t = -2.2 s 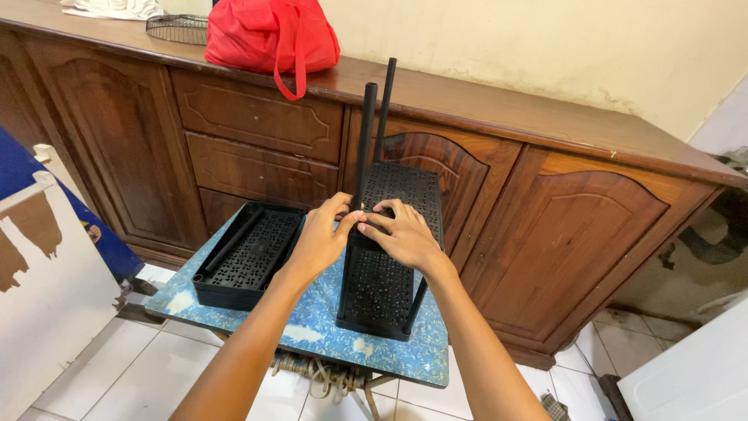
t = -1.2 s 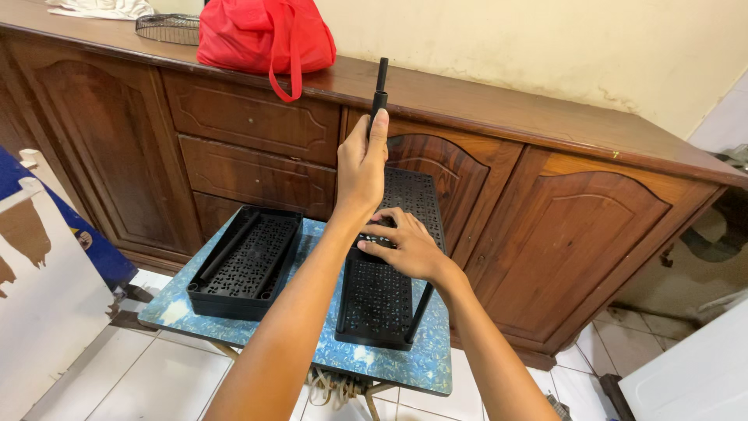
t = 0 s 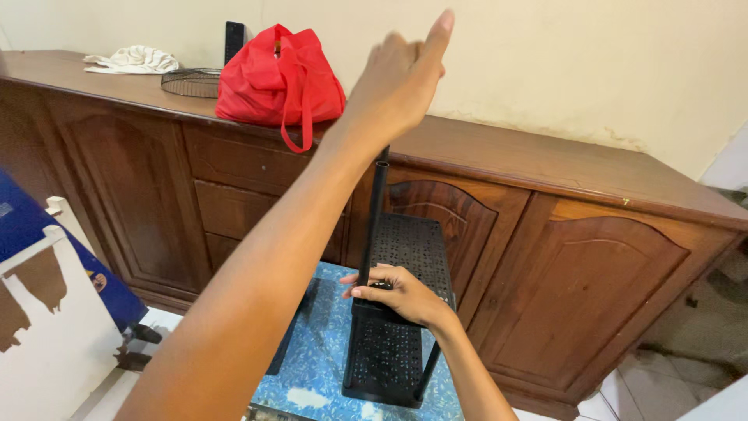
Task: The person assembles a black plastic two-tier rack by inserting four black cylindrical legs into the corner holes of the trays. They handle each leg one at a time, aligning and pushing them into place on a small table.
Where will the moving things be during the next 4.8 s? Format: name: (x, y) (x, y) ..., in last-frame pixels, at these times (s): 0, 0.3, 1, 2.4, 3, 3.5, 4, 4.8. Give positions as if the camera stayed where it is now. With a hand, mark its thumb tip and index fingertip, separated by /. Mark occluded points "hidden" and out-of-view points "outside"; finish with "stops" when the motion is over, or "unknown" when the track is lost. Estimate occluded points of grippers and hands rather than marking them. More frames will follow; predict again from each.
left hand: (439, 27)/(428, 81) (444, 105)/(408, 114) (364, 114)/(404, 144) (392, 170)/(393, 187) (379, 229)/(383, 239) (377, 228)/(377, 256) (380, 231)/(382, 255) (380, 234)/(381, 257)
right hand: (356, 292)/(343, 284) (358, 292)/(347, 283) (361, 281)/(363, 288) (407, 270)/(409, 253) stops

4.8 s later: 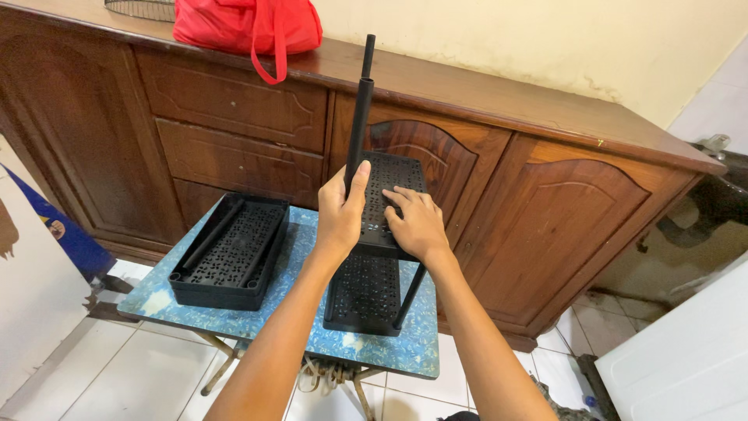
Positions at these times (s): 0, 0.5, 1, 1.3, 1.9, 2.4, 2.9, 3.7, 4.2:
left hand: (364, 165)/(365, 190) (364, 165)/(366, 190) (365, 165)/(366, 179) (371, 122)/(360, 139) (369, 107)/(371, 137) (363, 125)/(367, 148) (358, 155)/(359, 171) (353, 152)/(357, 169) (363, 61)/(364, 130)

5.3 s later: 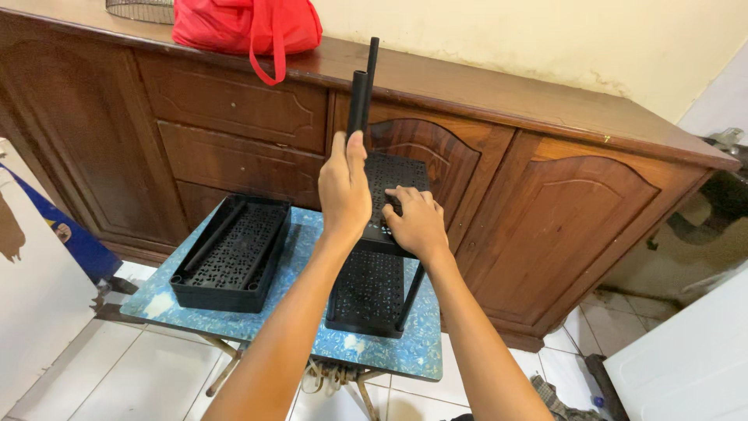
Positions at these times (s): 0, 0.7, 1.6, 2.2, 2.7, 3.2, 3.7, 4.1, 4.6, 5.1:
left hand: (354, 135)/(361, 152) (363, 152)/(365, 172) (371, 74)/(371, 109) (357, 54)/(352, 121) (358, 69)/(366, 114) (368, 95)/(361, 60) (358, 81)/(368, 66) (355, 96)/(355, 88) (351, 148)/(355, 169) (350, 155)/(353, 190)

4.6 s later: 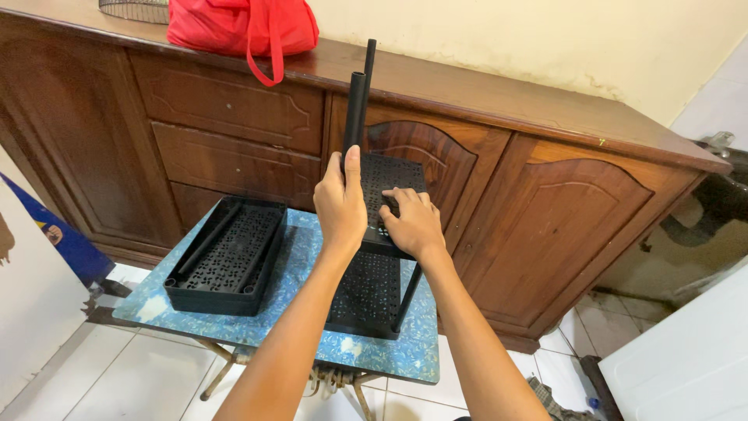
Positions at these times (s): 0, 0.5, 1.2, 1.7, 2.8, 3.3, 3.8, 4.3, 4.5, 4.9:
left hand: (352, 149)/(355, 170) (350, 157)/(353, 192) (353, 149)/(353, 163) (353, 120)/(359, 144) (351, 78)/(366, 118) (344, 94)/(362, 132) (342, 153)/(353, 188) (338, 159)/(353, 188) (340, 175)/(352, 198) (337, 178)/(346, 211)

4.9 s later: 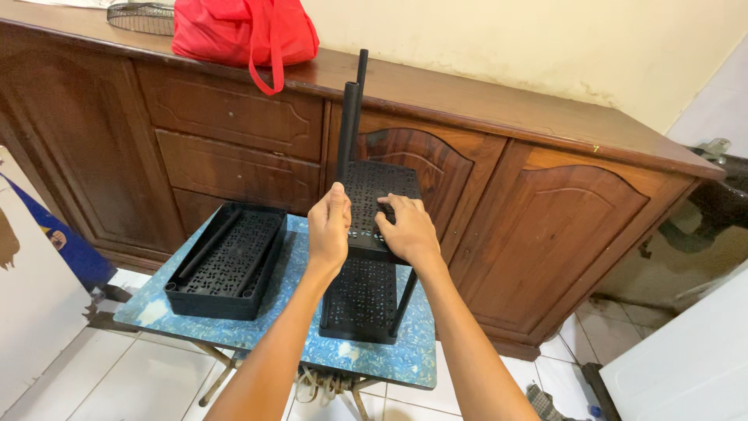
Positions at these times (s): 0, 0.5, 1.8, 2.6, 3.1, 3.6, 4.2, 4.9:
left hand: (335, 184)/(344, 216) (333, 185)/(343, 216) (343, 136)/(353, 151) (338, 94)/(354, 138) (351, 68)/(359, 125) (350, 74)/(348, 133) (349, 91)/(356, 130) (336, 126)/(346, 165)

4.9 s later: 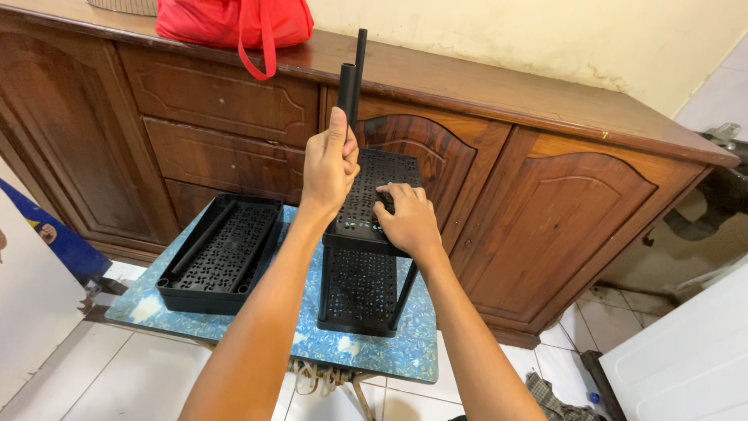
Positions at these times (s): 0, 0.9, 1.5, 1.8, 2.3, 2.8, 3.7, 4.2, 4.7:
black plastic two-tier rack: (370, 236) (372, 236) (370, 239) (369, 238) (370, 238) (367, 242) (372, 259) (380, 266) (378, 267)
black cylindrical leg: (340, 139) (343, 141) (342, 144) (340, 142) (341, 142) (339, 145) (377, 170) (467, 187) (504, 188)
left hand: (333, 113)/(343, 155) (329, 135)/(336, 181) (336, 150)/(347, 186) (332, 159)/(336, 201) (328, 152)/(335, 200) (327, 162)/(336, 201) (356, 200)/(374, 212) (363, 231)/(368, 216) (316, 165)/(289, 140)
right hand: (377, 206)/(382, 192) (377, 207)/(380, 191) (376, 208)/(379, 192) (375, 207)/(378, 192) (377, 206)/(379, 194) (372, 224)/(368, 212) (345, 251)/(367, 222) (428, 255)/(423, 250) (459, 258)/(442, 244)

